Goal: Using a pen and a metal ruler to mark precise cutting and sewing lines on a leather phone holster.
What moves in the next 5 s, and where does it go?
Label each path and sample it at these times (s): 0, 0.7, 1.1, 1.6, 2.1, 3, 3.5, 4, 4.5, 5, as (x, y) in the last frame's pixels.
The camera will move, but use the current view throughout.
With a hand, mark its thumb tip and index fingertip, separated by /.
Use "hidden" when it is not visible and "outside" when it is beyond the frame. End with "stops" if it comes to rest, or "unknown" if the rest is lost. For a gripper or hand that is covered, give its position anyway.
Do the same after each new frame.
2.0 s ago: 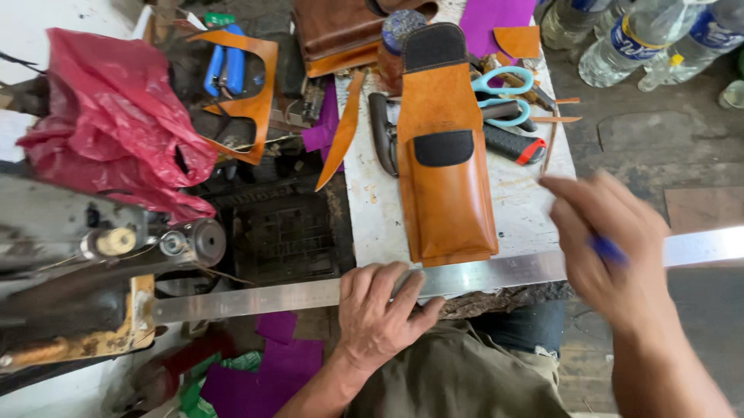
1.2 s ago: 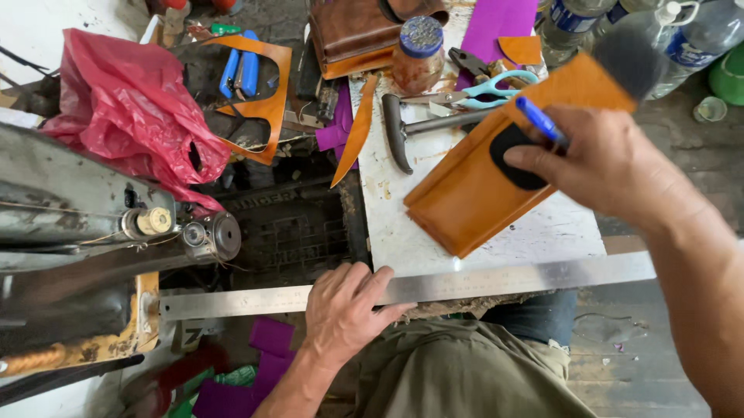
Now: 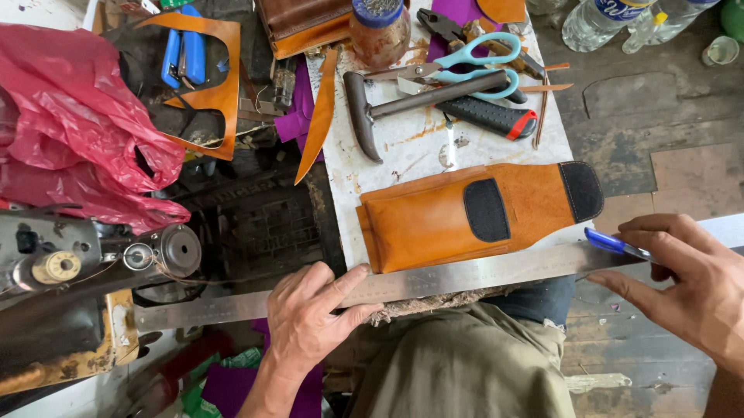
long metal ruler: (453, 278) (442, 277) (435, 278) (431, 279) (427, 280) (405, 282) stops
blue ballpoint pen: (622, 246) (622, 268) (611, 268) (609, 264) (603, 268) (560, 261) (564, 258) (577, 263) (561, 262) (565, 260)
left hand: (384, 312)/(365, 274) (373, 309)/(360, 276) (371, 307)/(361, 276) (370, 307)/(359, 275) (370, 308)/(356, 275) (369, 313)/(355, 280) (369, 311)/(355, 278) (370, 310)/(355, 277) (387, 309)/(364, 279) (386, 313)/(366, 279)
right hand: (599, 279)/(619, 246) (583, 267)/(579, 263) (568, 263)/(565, 255) (570, 259)/(567, 255) (553, 262)/(555, 259) (541, 253)/(528, 251) (537, 253)/(524, 245) (546, 256)/(538, 244) (534, 254)/(516, 246) (539, 255)/(524, 247)

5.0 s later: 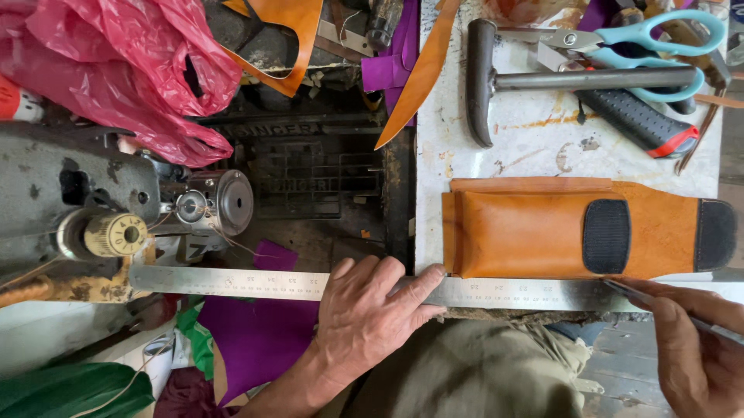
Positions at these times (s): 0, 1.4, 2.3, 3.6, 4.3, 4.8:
long metal ruler: (482, 293) (477, 293) (470, 292) (463, 292) (470, 292) (470, 292)
blue ballpoint pen: (697, 322) (700, 328) (626, 317) (555, 319) (632, 328) (702, 328)
right hand: (664, 307)/(636, 288) (668, 310)/(647, 294) (566, 304)/(563, 290) (504, 314)/(504, 298) (570, 308)/(572, 295) (649, 305)/(646, 303)

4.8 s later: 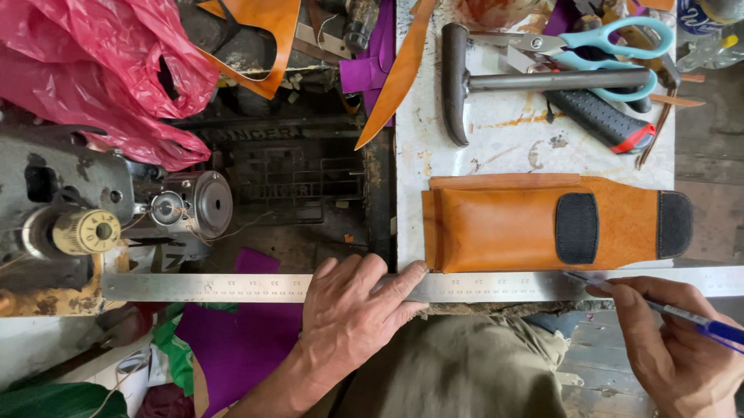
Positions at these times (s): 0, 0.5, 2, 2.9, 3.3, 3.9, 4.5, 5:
tan leather phone holster: (556, 225) (556, 225) (571, 237) (442, 244) (495, 206) (502, 202) stops
long metal ruler: (453, 287) (455, 288) (455, 323) (450, 327) (473, 332) (480, 276) (487, 266) (487, 264)
blue ballpoint pen: (668, 310) (697, 311) (673, 230) (439, 255) (577, 215) outside outside (741, 307)
left hand: (425, 310)/(419, 272) (426, 310)/(420, 274) (431, 334)/(422, 305) (442, 343)/(424, 312) (454, 344)/(435, 316) (449, 296)/(437, 262) (442, 283)/(433, 247) (444, 283)/(434, 243)
right hand: (621, 291)/(618, 290) (663, 296)/(650, 297) (618, 248)/(621, 259) (446, 279)/(439, 231) (561, 252)/(563, 191) (738, 315)/outside (686, 285)/(684, 290) (672, 279)/(671, 281)

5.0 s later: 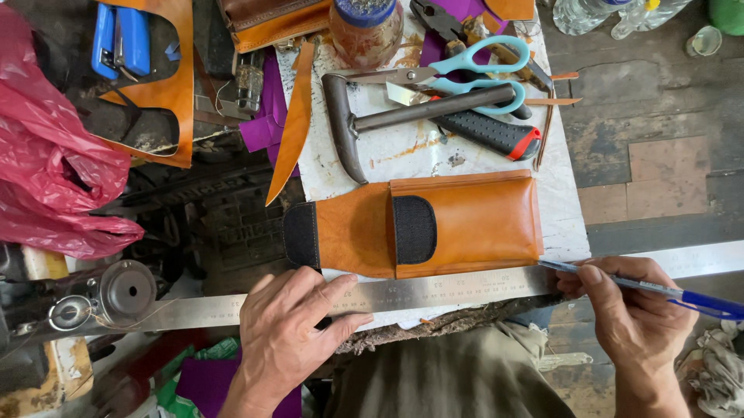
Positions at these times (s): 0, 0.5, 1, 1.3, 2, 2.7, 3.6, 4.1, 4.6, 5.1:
long metal ruler: (409, 293) (407, 291) (401, 291) (398, 289) (399, 288) (397, 288) (391, 289) (399, 287) stops
blue ballpoint pen: (651, 289) (644, 292) (635, 294) (611, 286) (603, 283) (583, 293) (476, 303) (521, 309) (647, 300) (639, 300)
right hand: (588, 271)/(591, 273) (574, 274)/(580, 271) (574, 274)/(573, 276) (581, 272)/(576, 279) (579, 270)/(576, 277) (539, 275)/(544, 281) (424, 297)/(425, 292) (469, 297)/(470, 285) (594, 275)/(595, 275) (582, 275)/(581, 279)

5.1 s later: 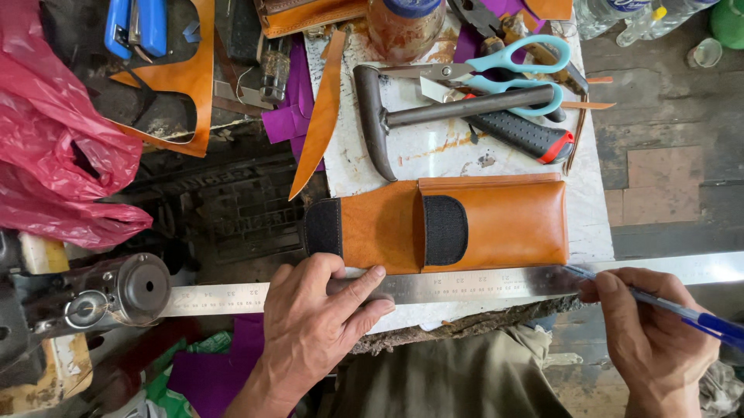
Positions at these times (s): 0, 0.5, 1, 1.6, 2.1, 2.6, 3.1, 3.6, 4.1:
long metal ruler: (424, 288) (424, 286) (424, 286) (420, 287) (413, 288) (415, 299) (435, 302) (440, 298) (442, 295)
blue ballpoint pen: (668, 305) (668, 301) (660, 304) (555, 295) (506, 294) (562, 300) (642, 307) (673, 309) (701, 290)
left hand: (392, 306)/(382, 277) (392, 307)/(382, 275) (390, 307)/(382, 277) (393, 310)/(379, 276) (390, 313)/(377, 278) (394, 320)/(371, 291) (396, 335)/(371, 299) (402, 333)/(376, 296) (411, 328)/(386, 291)
right hand: (610, 279)/(607, 283) (614, 276)/(615, 278) (597, 279)/(599, 278) (495, 292)/(498, 283) (449, 296)/(451, 286) (527, 297)/(518, 296) (669, 312)/(652, 297) (671, 310)/(668, 296) (672, 286)/(659, 285)

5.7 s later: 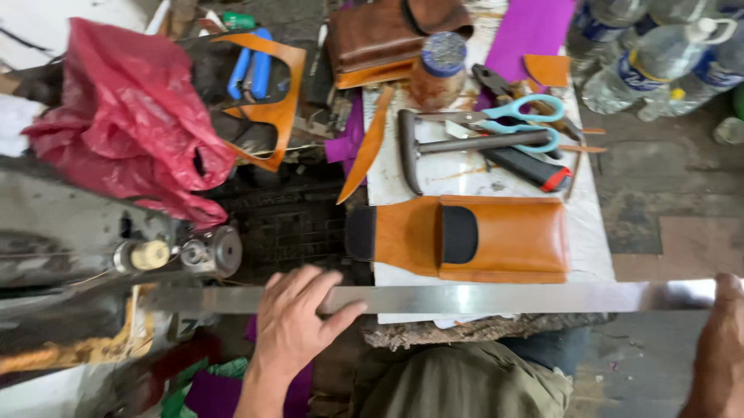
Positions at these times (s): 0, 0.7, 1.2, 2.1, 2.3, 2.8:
long metal ruler: (453, 300) (525, 360) (644, 298) (526, 265) (397, 204) (349, 120)
blue ballpoint pen: hidden hidden hidden (647, 308) (406, 238) (334, 168)
left hand: (372, 313)/(345, 288) (367, 380)/(349, 363) (436, 399)/(436, 374) (385, 371)/(376, 337) (344, 339)/(337, 312) (354, 264)/(341, 246)
right hand: outside/(695, 307) outside unknown

